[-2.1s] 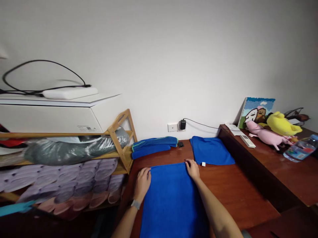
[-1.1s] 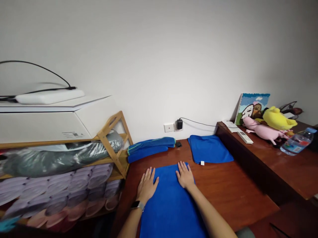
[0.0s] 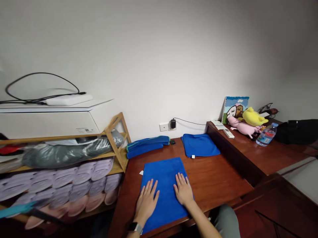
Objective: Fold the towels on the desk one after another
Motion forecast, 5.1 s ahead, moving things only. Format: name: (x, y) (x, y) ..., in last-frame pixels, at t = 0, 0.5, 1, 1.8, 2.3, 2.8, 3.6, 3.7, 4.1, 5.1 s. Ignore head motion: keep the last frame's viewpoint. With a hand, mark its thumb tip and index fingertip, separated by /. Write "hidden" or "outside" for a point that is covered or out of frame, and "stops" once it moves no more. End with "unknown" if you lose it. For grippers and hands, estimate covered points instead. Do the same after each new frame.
left hand: (158, 191)/(157, 180) (156, 203)/(155, 190) (162, 204)/(162, 190) (153, 196)/(151, 185) (154, 192)/(152, 182) (157, 202)/(155, 189) (159, 176)/(158, 168) (163, 170)/(163, 163) (155, 171)/(153, 165) (156, 171)/(155, 164)
right hand: (175, 184)/(176, 174) (176, 196)/(178, 184) (175, 195)/(176, 182) (179, 181)/(180, 173) (178, 179)/(179, 171) (179, 192)/(181, 181) (176, 168)/(177, 162) (169, 167)/(170, 161) (177, 164)/(179, 158) (171, 165)/(172, 159)

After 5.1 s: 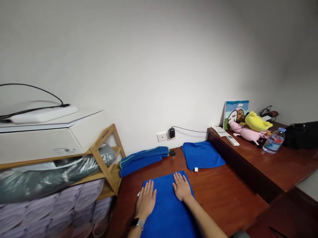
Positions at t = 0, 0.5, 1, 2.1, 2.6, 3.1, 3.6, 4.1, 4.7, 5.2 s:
left hand: (155, 191)/(153, 182) (158, 210)/(157, 197) outside/(161, 219) (165, 201)/(165, 190) (160, 221)/(159, 205) outside/(156, 221) outside/(147, 235) outside/(159, 233) (162, 216)/(159, 202) (166, 197)/(165, 187)
right hand: (172, 182)/(173, 174) (179, 198)/(178, 187) (182, 228)/(182, 209) (169, 196)/(169, 185) (184, 204)/(184, 190) (193, 215)/(193, 199) (196, 213)/(196, 198) (185, 223)/(185, 206) (180, 202)/(181, 189) (172, 192)/(172, 181)

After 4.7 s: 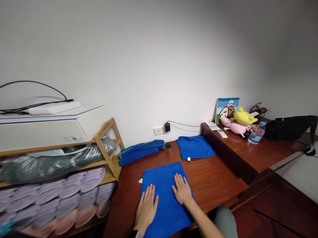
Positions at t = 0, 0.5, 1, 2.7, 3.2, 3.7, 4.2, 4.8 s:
plain blue towel with white tag: (165, 196) (165, 196) (165, 196) (174, 191) (196, 150) stops
left hand: (157, 196)/(155, 185) (161, 182)/(160, 174) (161, 178)/(161, 171) (166, 162)/(163, 164) (177, 137)/(175, 137) (152, 167)/(153, 165) (132, 183)/(132, 177) (132, 185)/(132, 178)
right hand: (173, 185)/(175, 175) (166, 177)/(167, 169) (166, 175)/(167, 167) (208, 185)/(208, 187) (213, 132)/(210, 130) (200, 157)/(198, 156) (154, 151)/(152, 151) (153, 142)/(151, 143)

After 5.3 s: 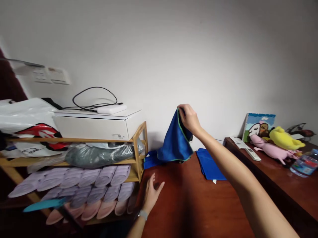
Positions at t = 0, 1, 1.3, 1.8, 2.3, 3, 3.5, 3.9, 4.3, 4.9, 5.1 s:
blue towel with green trim: (175, 142) (188, 226) (182, 224) (182, 222) (198, 229) (190, 213) (190, 205) stops
left hand: (162, 181)/(156, 171) (162, 201)/(164, 192) (148, 200)/(143, 196) (142, 198)/(141, 199) (139, 182)/(135, 181) (150, 178)/(151, 180) (153, 176)/(151, 175) (161, 185)/(159, 177) (169, 186)/(168, 177) (163, 188)/(161, 179) (162, 185)/(161, 176)

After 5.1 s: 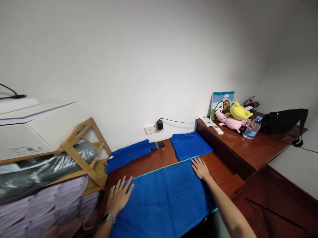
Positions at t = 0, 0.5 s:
left hand: (132, 186)/(131, 178) (126, 197)/(124, 186)
right hand: (193, 165)/(191, 159) (180, 172)/(178, 165)

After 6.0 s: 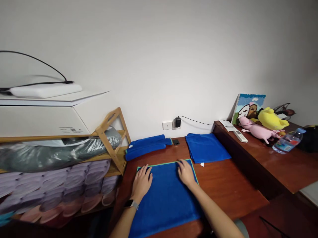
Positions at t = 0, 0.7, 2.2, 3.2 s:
left hand: (149, 173)/(151, 167) (163, 177)/(161, 168) (154, 213)/(156, 198) (148, 225)/(146, 206)
right hand: (180, 167)/(177, 161) (171, 172)/(171, 164) (190, 198)/(191, 185) (195, 202)/(196, 188)

